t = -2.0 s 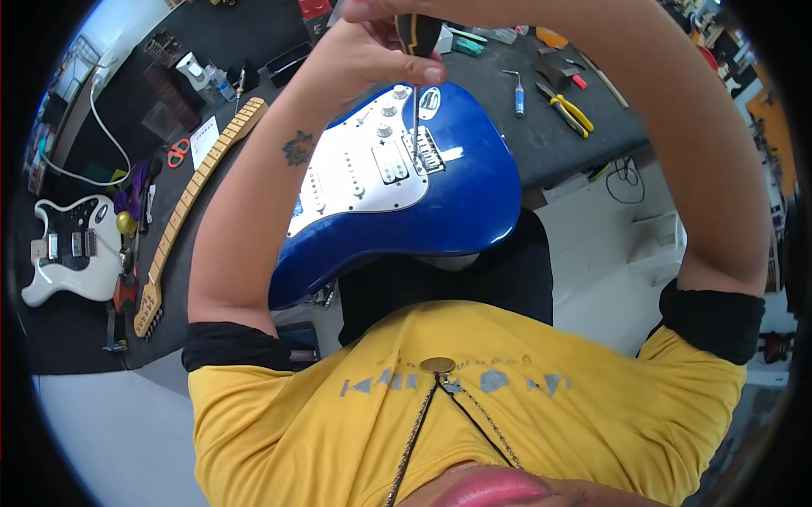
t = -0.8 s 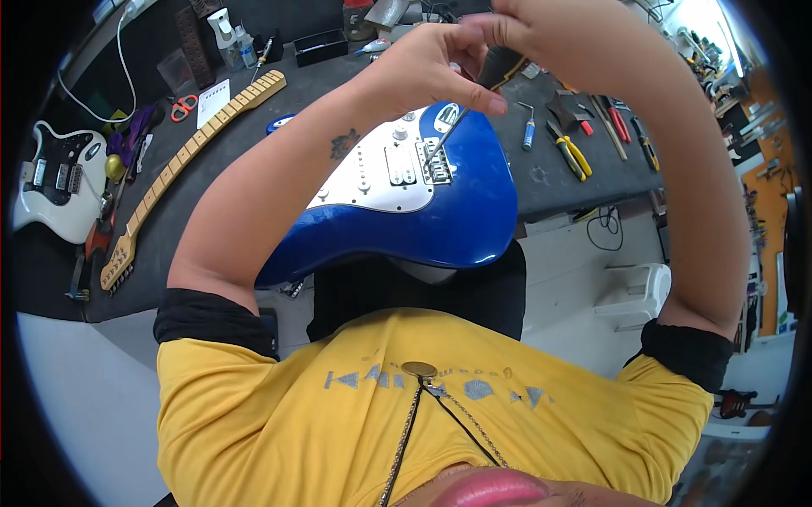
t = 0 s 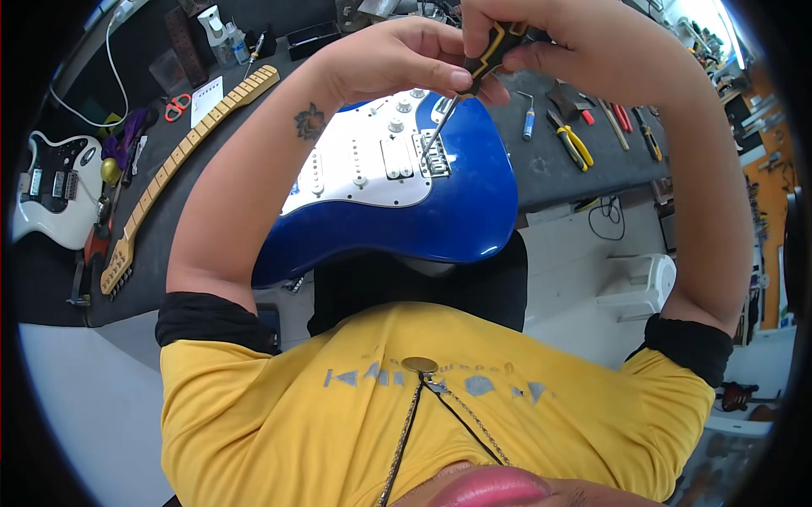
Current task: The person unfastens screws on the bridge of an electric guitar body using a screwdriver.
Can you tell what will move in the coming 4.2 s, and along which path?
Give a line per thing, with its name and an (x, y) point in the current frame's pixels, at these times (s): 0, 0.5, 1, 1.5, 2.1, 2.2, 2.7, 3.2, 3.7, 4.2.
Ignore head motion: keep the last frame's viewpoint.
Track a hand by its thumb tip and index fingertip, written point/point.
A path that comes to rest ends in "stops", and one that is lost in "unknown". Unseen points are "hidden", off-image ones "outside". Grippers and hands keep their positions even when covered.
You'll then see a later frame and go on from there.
left hand: (477, 89)/(500, 66) (463, 73)/(494, 56) (462, 80)/(498, 61) (476, 80)/(500, 60) (459, 98)/(484, 75) (466, 105)/(483, 79) (471, 111)/(487, 75) (465, 98)/(484, 71) (456, 112)/(467, 104) (454, 133)/(462, 109)
right hand: (502, 66)/(491, 47) (494, 63)/(481, 39) (508, 53)/(497, 42) (520, 34)/(505, 18) (506, 53)/(496, 37) (519, 60)/(502, 33) (527, 71)/(491, 24) (517, 44)/(512, 18) (488, 54)/(486, 3) (491, 91)/(474, 9)

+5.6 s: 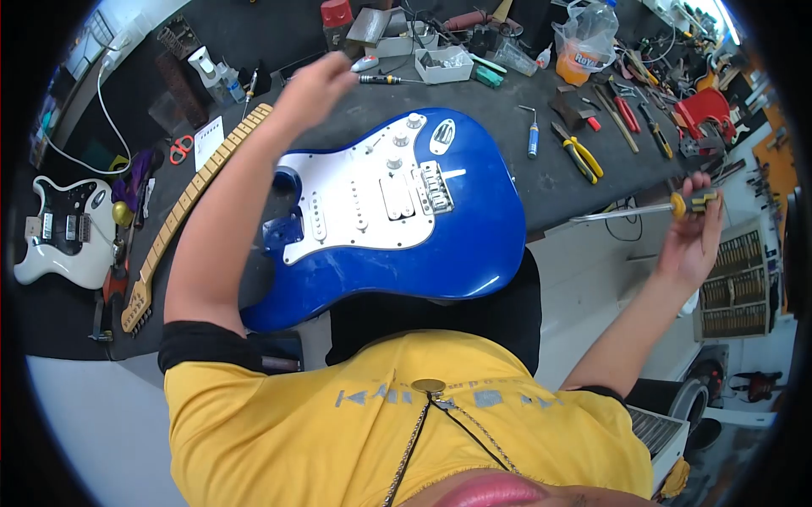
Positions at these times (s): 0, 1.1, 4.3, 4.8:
black and yellow screwdriver: (672, 205) (450, 114) (453, 139) (454, 139)
left hand: (356, 78)/(345, 76) (427, 183)/(442, 176) (446, 139)/(478, 99) (450, 130)/(484, 89)
right hand: (714, 208)/(713, 185) (409, 40)/outside (498, 123)/(481, 85) (493, 123)/(479, 100)

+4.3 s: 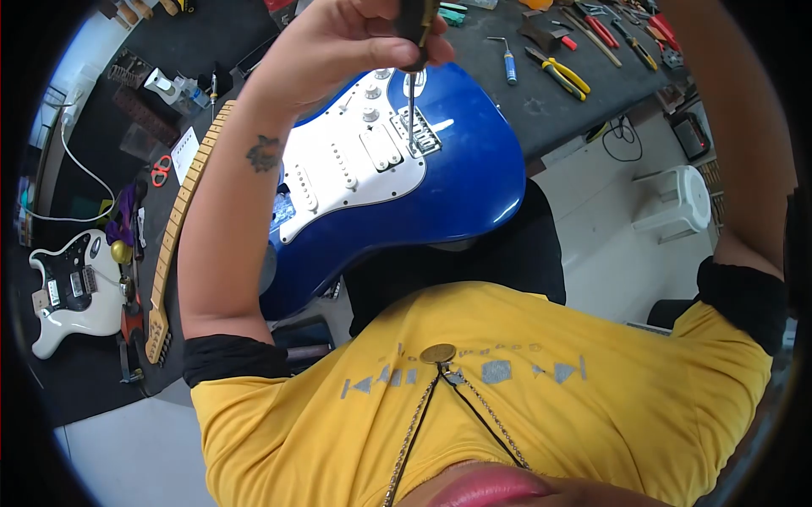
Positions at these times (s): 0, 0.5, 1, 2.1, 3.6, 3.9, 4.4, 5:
left hand: (407, 62)/(432, 19) (406, 49)/(436, 9) (401, 47)/outside (411, 59)/(437, 14) (427, 77)/(445, 31) (411, 83)/(439, 40) (419, 90)/(439, 32) (444, 87)/(448, 23)
right hand: (451, 21)/outside (442, 17)/(424, 5) (466, 12)/outside outside (407, 10)/outside (430, 25)/(413, 3) (444, 46)/outside (403, 19)/outside

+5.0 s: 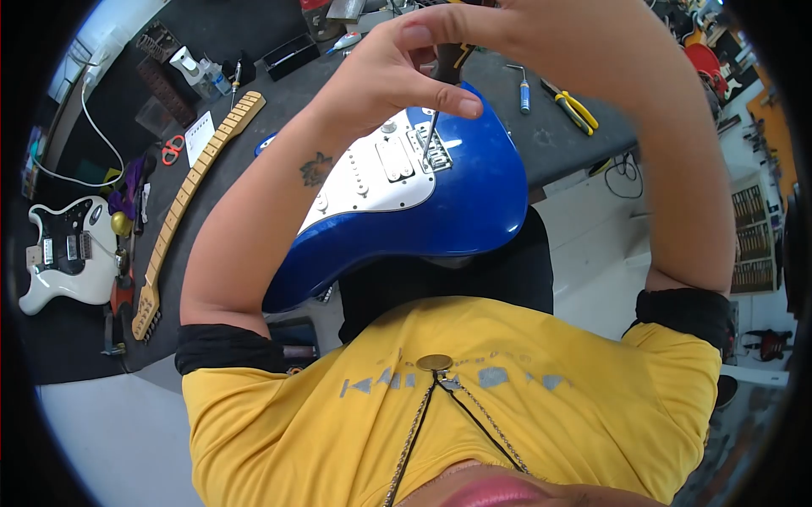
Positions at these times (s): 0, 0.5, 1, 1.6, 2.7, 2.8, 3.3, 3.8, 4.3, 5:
black and yellow screwdriver: (445, 76) (446, 75) (522, 59) (594, 119) (569, 119) (568, 118) (561, 110) (423, 65) (439, 80) (444, 82)
left hand: (468, 112)/(478, 52) (488, 118)/(480, 59) (418, 162)/(424, 152) (427, 160)/(426, 153) (394, 93)/(393, 90) (340, 46)/(337, 44) (309, 39)/(316, 37) (420, 141)/(431, 131) (431, 144)/(437, 133) (433, 116)/(452, 87)
right hand: (449, 49)/(482, 3) (426, 56)/outside (590, 45)/outside (624, 113)/(621, 94) (583, 98)/(571, 82) (581, 96)/(569, 81) (585, 88)/(578, 72) (370, 6)/outside (392, 8)/outside outside/(464, 5)

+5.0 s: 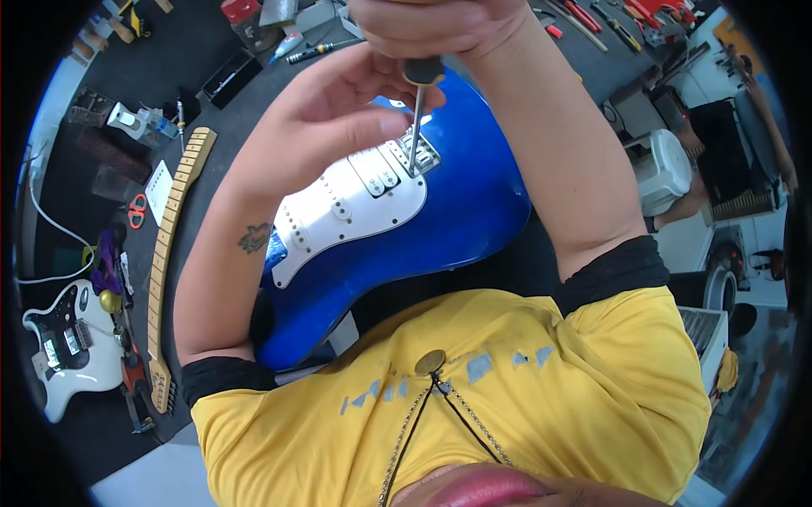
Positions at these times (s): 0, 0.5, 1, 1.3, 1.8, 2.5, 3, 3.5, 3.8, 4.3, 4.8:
black and yellow screwdriver: (424, 74) (417, 63) (436, 77) (425, 75) (370, 51) (413, 73) (437, 72) (474, 74) (431, 75) stops
left hand: (414, 121)/(428, 75) (427, 98)/(434, 57) (389, 54)/(411, 1) (374, 44)/(415, 3) (424, 74)/outside (387, 53)/outside (428, 62)/outside (460, 90)/(442, 6) (420, 87)/(420, 26) (412, 79)/(419, 17) (412, 86)/(429, 8)
right hand: outside outside outside outside outside outside (428, 13)/outside unknown

